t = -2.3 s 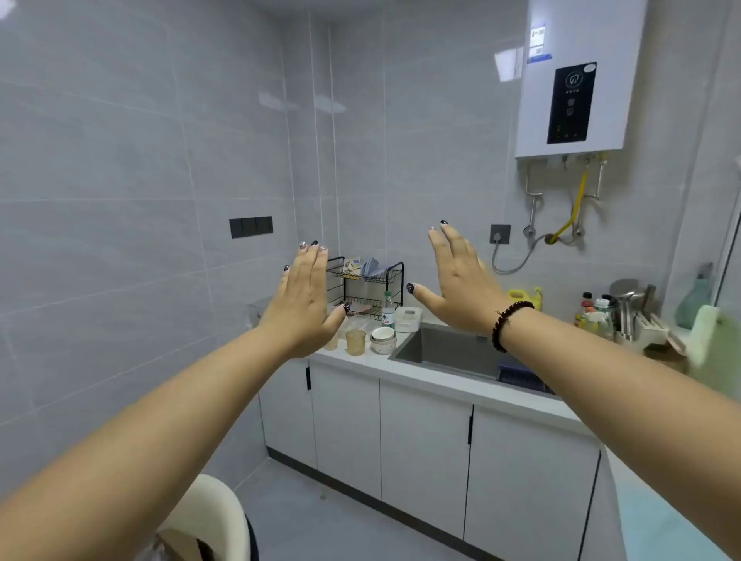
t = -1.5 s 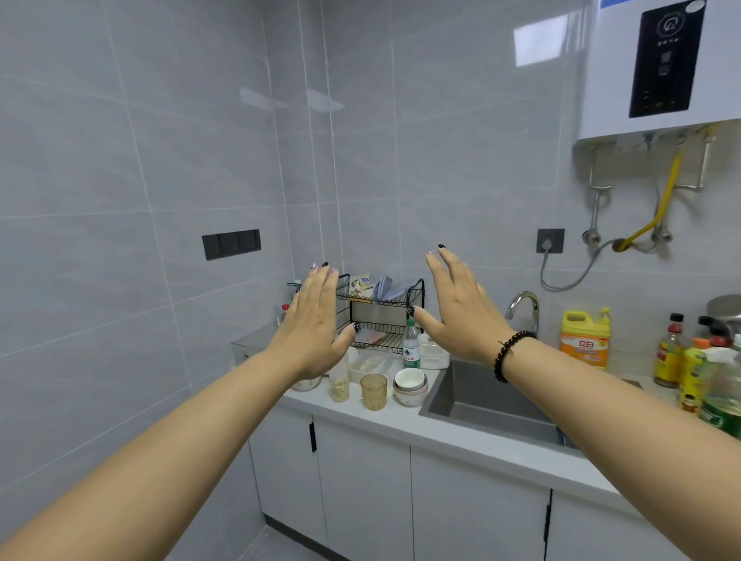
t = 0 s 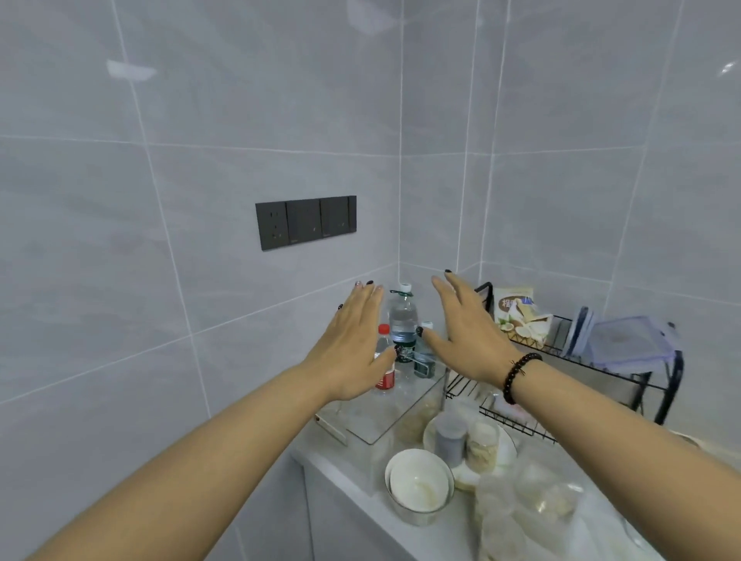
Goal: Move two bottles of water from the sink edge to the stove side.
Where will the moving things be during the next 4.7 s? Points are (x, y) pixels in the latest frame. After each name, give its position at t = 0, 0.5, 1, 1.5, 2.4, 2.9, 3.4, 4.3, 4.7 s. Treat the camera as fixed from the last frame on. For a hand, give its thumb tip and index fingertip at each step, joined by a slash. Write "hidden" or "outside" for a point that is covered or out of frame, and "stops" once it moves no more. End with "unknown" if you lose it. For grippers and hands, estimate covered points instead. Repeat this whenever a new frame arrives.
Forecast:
large water bottle with green carry handle: (403, 324) (403, 324) (399, 316) (399, 312) (394, 270) (382, 286) (371, 319) (345, 325) (334, 342)
small water bottle with red cap and red label: (384, 357) (384, 357) (384, 357) (384, 357) (384, 357) (384, 357) (384, 357) (384, 357) (386, 418)
left hand: (396, 342)/(378, 280) (372, 311)/(358, 277) (374, 297)/(360, 275) (374, 299)/(361, 275) (388, 294)/(372, 276) (398, 313)/(381, 288) (388, 330)/(369, 309) (361, 322)/(345, 315) (354, 337)/(333, 330)
right hand: (422, 326)/(435, 270) (402, 296)/(414, 271) (391, 291)/(390, 287) (392, 279)/(390, 281) (388, 217)/(389, 219) (374, 214)/(370, 216) (392, 274)/(391, 270) (391, 384)/(382, 376) (393, 400)/(372, 402)

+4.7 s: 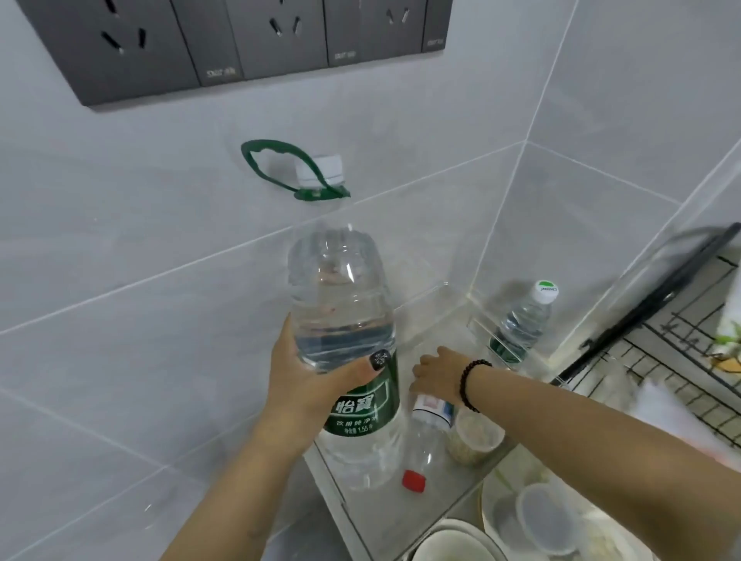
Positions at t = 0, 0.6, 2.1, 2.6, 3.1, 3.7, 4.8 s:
large water bottle with green carry handle: (345, 338) (337, 335) hidden outside hidden hidden hidden
small water bottle with red cap and red label: (427, 430) (426, 400) hidden hidden hidden hidden hidden

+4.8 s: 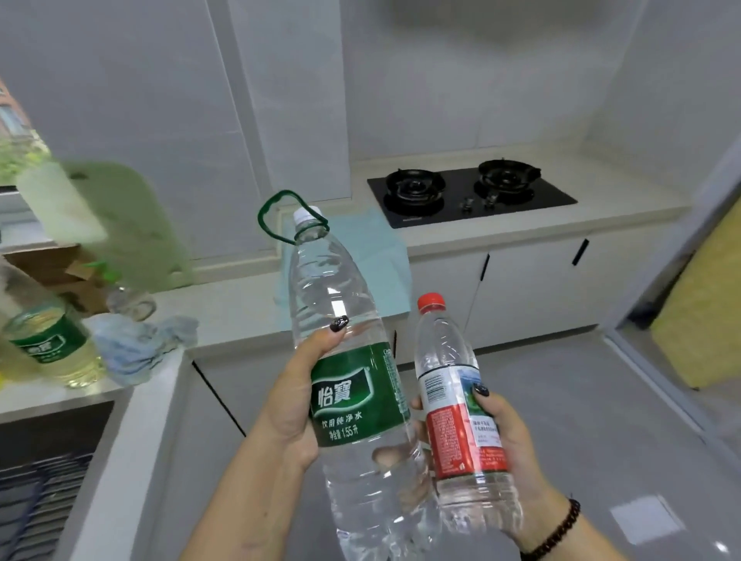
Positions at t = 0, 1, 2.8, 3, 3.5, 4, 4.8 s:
large water bottle with green carry handle: (353, 391) (556, 226) (668, 148) (648, 149) (624, 129) (628, 135) (674, 99)
small water bottle with red cap and red label: (461, 419) (621, 240) (715, 150) (686, 166) (670, 157) (670, 125) (675, 77)
left hand: (354, 353)/(378, 340) (568, 184)/(564, 214) (691, 121)/(673, 142) (666, 128)/(646, 142) (644, 127)/(615, 129) (646, 136)/(625, 129) (678, 51)/(671, 52)
right hand: (469, 415)/(410, 411) (632, 228)/(585, 250) (726, 133)/(692, 164) (686, 155)/(670, 169) (666, 150)/(658, 160) (662, 123)/(659, 127) (663, 91)/(664, 80)

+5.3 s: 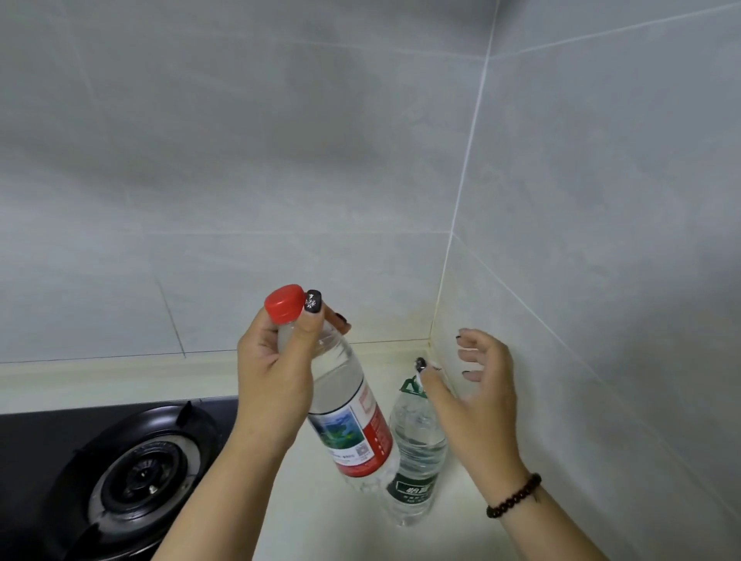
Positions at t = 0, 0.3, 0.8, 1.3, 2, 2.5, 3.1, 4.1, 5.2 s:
large water bottle with green carry handle: (416, 451) (406, 439) (411, 395) (413, 335) (418, 311) (417, 305) (418, 305) (420, 302) (420, 321)
small water bottle with red cap and red label: (338, 399) (330, 405) (329, 394) (342, 359) (393, 354) (405, 357) (408, 365) (437, 361) (433, 366)
left hand: (315, 298)/(336, 316) (318, 312)/(323, 332) (323, 320)/(329, 335) (350, 314)/(341, 328) (405, 331)/(396, 335) (426, 365)/(408, 345) (417, 387)/(404, 356) (445, 382)/(424, 359) (265, 415)/(276, 417)
right hand: (421, 368)/(453, 335) (386, 377)/(405, 355) (415, 336)/(428, 325) (421, 282)/(433, 277) (421, 267)/(430, 263) (420, 267)/(430, 262) (417, 270)/(426, 262) (426, 265)/(422, 254) (295, 333)/(293, 318)

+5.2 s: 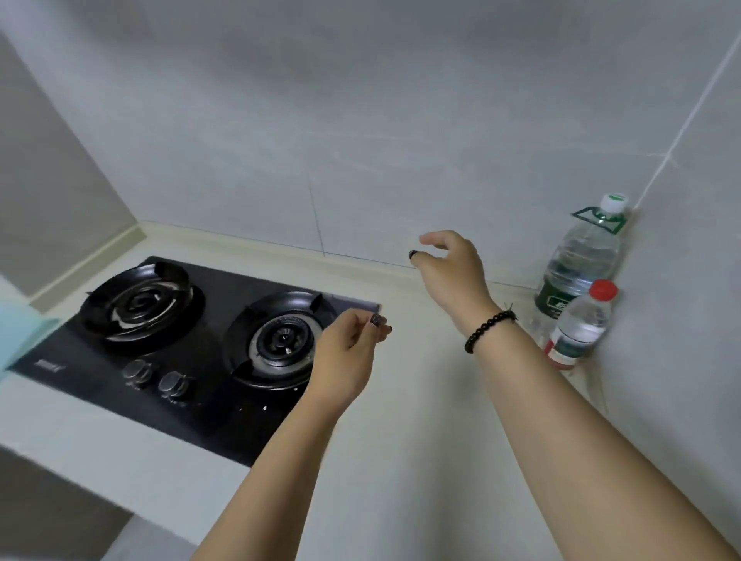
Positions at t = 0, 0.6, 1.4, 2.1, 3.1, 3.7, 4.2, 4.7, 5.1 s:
left hand: (374, 321)/(383, 326) (11, 407)/(37, 405) outside outside unknown
right hand: (418, 250)/(420, 234) (103, 346)/(91, 324) outside outside unknown

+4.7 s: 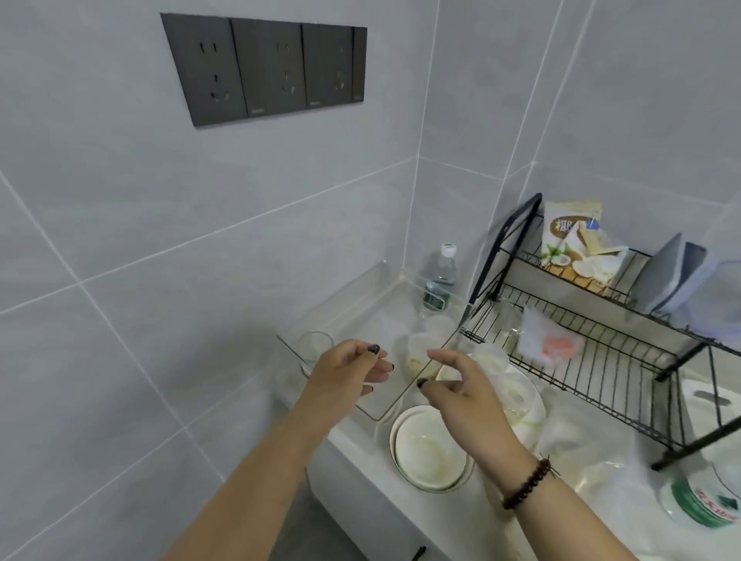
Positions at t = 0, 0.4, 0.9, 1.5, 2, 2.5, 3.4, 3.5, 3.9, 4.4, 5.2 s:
small water bottle with white cap and green label: (440, 281) (440, 281) (437, 282) (445, 240) (421, 243) (424, 311) (536, 393) (556, 393) (616, 426) (610, 430) (592, 426)
small water bottle with green cap and white-green label: (706, 496) (706, 496) (706, 496) (706, 496) (706, 496) (706, 496) (706, 496) (706, 496) (706, 496) (735, 479) outside
left hand: (374, 349)/(386, 355) (373, 292)/(382, 297) (373, 283)/(382, 287) (359, 258)/(367, 257) (404, 213)/(418, 231) (429, 281)/(445, 300) (565, 357)/(567, 381) (591, 358)/(586, 385) (676, 397)/(651, 418) (681, 405)/(644, 423) (641, 394)/(628, 421)
right hand: (422, 381)/(424, 352) (436, 269)/(442, 255) (437, 256)/(440, 241) (451, 210)/(452, 195) (428, 164)/(428, 144) (454, 222)/(451, 208) (637, 346)/(636, 336) (682, 364)/(684, 347) outside (712, 471)/outside outside

